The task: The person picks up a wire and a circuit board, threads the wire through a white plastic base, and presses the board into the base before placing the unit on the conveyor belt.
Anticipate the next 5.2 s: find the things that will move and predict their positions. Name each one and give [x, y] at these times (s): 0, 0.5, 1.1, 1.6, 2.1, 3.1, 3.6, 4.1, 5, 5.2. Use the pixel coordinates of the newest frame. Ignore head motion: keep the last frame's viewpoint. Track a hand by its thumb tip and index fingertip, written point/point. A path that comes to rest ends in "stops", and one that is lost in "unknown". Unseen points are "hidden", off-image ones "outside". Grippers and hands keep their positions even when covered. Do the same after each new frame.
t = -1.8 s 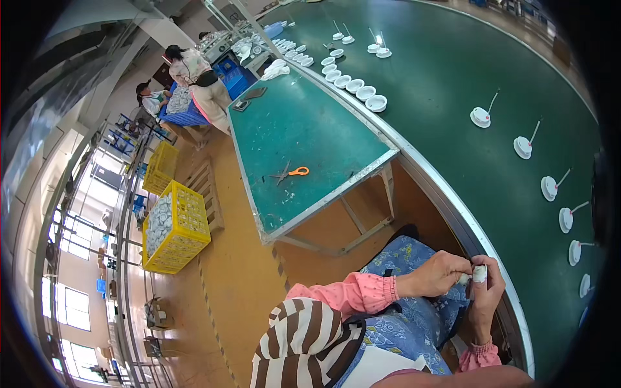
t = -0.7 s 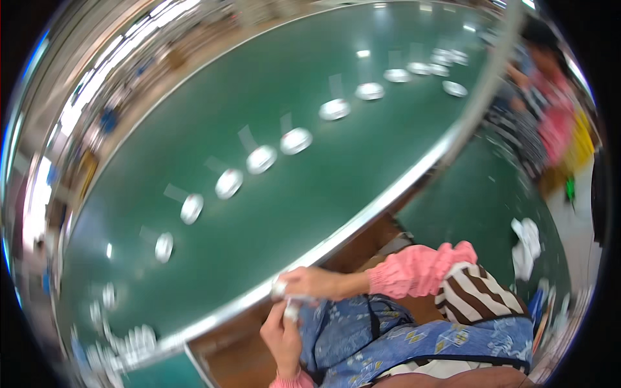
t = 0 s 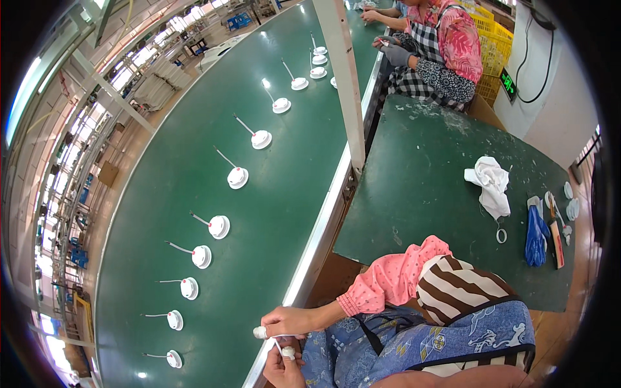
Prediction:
white round base with fitted wire: [283, 335] [281, 324] [286, 347] [285, 354] [300, 334] [288, 342] [280, 346] [285, 348] [289, 356] [289, 355]
left hand: [283, 348]/[288, 343] [286, 362]/[281, 356] [293, 356]/[284, 346] [292, 361]/[283, 352] [304, 345]/[302, 338] [300, 357]/[292, 351] [301, 381]/[297, 377] [303, 379]/[289, 375] [299, 367]/[296, 365] [300, 365]/[295, 362]
right hand: [262, 334]/[272, 341] [259, 322]/[271, 330] [273, 353]/[273, 346] [278, 361]/[276, 355] [297, 341]/[284, 338] [287, 348]/[280, 347] [259, 351]/[263, 348] [266, 349]/[269, 349] [284, 365]/[283, 360] [286, 364]/[284, 359]

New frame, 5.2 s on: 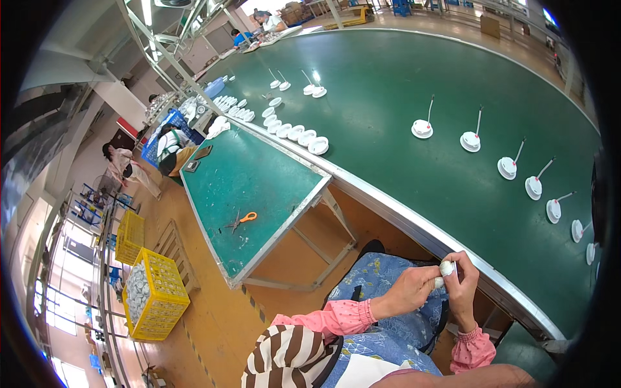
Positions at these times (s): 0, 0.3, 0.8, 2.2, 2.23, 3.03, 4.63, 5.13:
white round base with fitted wire: [453, 274] [469, 274] [466, 271] [476, 256] [476, 256] [473, 260] hidden [465, 262]
left hand: [440, 283]/[442, 277] [426, 279]/[430, 272] [411, 280]/[419, 275] [409, 292]/[414, 286] [409, 293]/[414, 287] [412, 301]/[414, 299] stops
right hand: [446, 269]/[447, 267] [472, 258]/[467, 257] [472, 251]/[466, 254] [485, 238]/[475, 236] [485, 238]/[476, 236] [481, 243]/[473, 241] unknown

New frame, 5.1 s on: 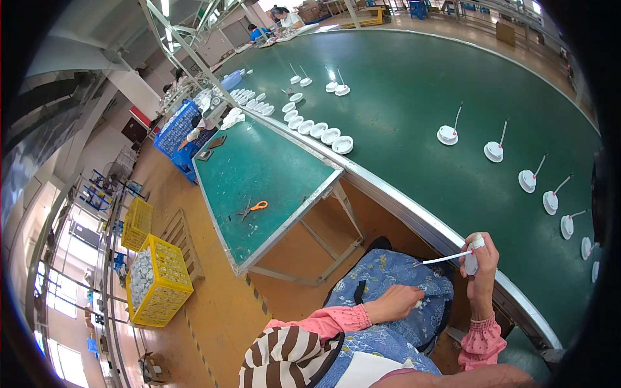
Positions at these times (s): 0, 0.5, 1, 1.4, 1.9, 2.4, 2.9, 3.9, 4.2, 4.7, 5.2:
white round base with fitted wire: [472, 260] [470, 259] [477, 262] [477, 279] [483, 275] [542, 278] [545, 276] [539, 274] stops
left hand: [412, 302]/[416, 300] [411, 302]/[415, 300] [432, 289]/[445, 280] [458, 276]/[464, 273] [442, 266]/[444, 266] [484, 224]/[482, 228] [482, 213]/[480, 219] [502, 239]/[515, 232] [519, 259]/[529, 257] [528, 260]/[531, 265] [530, 254]/[532, 257]
right hand: [479, 239]/[470, 243] [478, 238]/[469, 242] [473, 258]/[474, 253] [479, 263]/[473, 266] [492, 258]/[481, 262] [550, 265]/[544, 263] [553, 262]/[543, 264] [538, 259]/[540, 258] [541, 260]/[536, 257] [549, 264]/[537, 261] [547, 261]/[537, 253]

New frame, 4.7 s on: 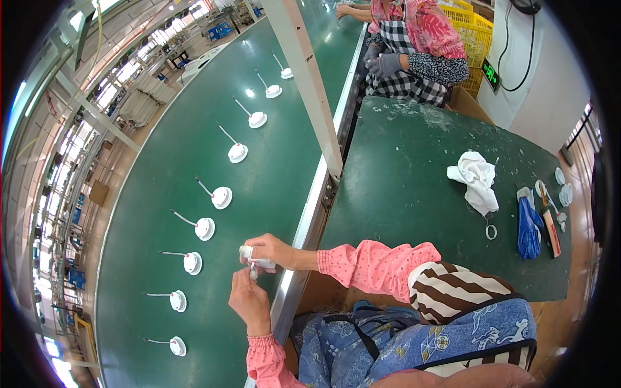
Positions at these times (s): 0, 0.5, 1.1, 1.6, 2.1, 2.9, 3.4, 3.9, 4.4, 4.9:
white round base with fitted wire: [260, 260] [256, 262] [244, 211] [251, 211] stops
left hand: [249, 277]/[252, 272] [243, 279]/[245, 275] [235, 222]/[235, 215] [232, 222]/[225, 211] [215, 361]/[212, 357] [230, 374]/[223, 369] [236, 374]/[225, 369] [237, 370]/[227, 365] [232, 362]/[225, 359] [236, 361]/[228, 356]
right hand: [244, 251]/[248, 263] [242, 254]/[240, 264] [252, 272]/[251, 266] [264, 251]/[259, 252] [259, 264]/[263, 263] [262, 278]/[265, 276] [264, 274]/[265, 274] [269, 270]/[267, 270] [263, 259]/[267, 259] [265, 251]/[270, 250]

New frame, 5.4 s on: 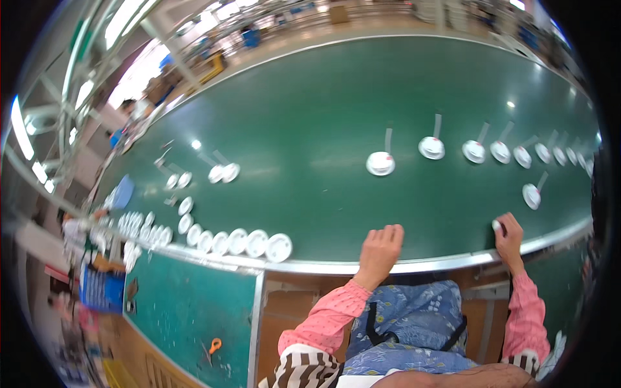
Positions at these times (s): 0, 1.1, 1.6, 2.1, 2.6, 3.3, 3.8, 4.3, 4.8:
white round plastic base: [278, 247] [280, 239] [319, 226] stops
circuit board with white wire: [172, 201] [172, 201] [172, 201] [175, 200] [181, 182] [408, 230] [455, 272] [445, 285] [461, 268]
left hand: [393, 240]/[399, 228] [304, 230]/[295, 214] [244, 198]/[240, 186] [184, 201]/[178, 201] [186, 186]/[182, 179] [389, 280]/[399, 253] [428, 287]/[431, 277] [432, 292]/[428, 296] [412, 294]/[413, 286]
right hand: [501, 225]/[501, 225] [471, 238]/[470, 234] [404, 235]/[395, 229] [356, 235]/[338, 223] [353, 232]/[338, 221] [411, 242]/[396, 225] [452, 287]/[446, 248] [442, 282]/[434, 280] [464, 261]/[454, 261]

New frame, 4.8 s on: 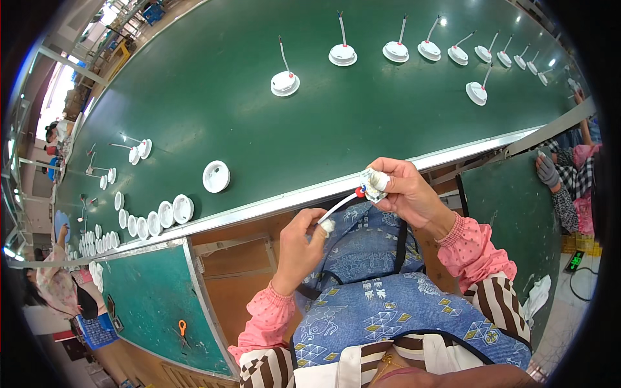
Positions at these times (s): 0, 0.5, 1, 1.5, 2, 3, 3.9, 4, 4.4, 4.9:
white round plastic base: [216, 177] [216, 177] [235, 168] [309, 154] [310, 160] [325, 173] [342, 177] [343, 179] [350, 173] [353, 177]
circuit board with white wire: [370, 186] [368, 189] [416, 164] [418, 133] [350, 158] [348, 175] [358, 178] [361, 179] [378, 172] [380, 175]
left hand: [329, 225]/[328, 215] [316, 236]/[322, 228] [243, 180]/[221, 153] [304, 179]/[287, 137] [317, 182]/[293, 144] [337, 193]/[308, 156] [352, 194]/[325, 155] [352, 195]/[326, 153] [361, 187]/[334, 150] [334, 194]/[333, 179]
right hand: [375, 177]/[364, 178] [382, 175]/[374, 173] [411, 159]/[401, 153] [418, 136]/[409, 129] [367, 152]/[360, 149] [361, 178]/[360, 170] [359, 188]/[359, 178] [359, 189]/[360, 179] [364, 185]/[368, 175] [374, 192]/[378, 180]

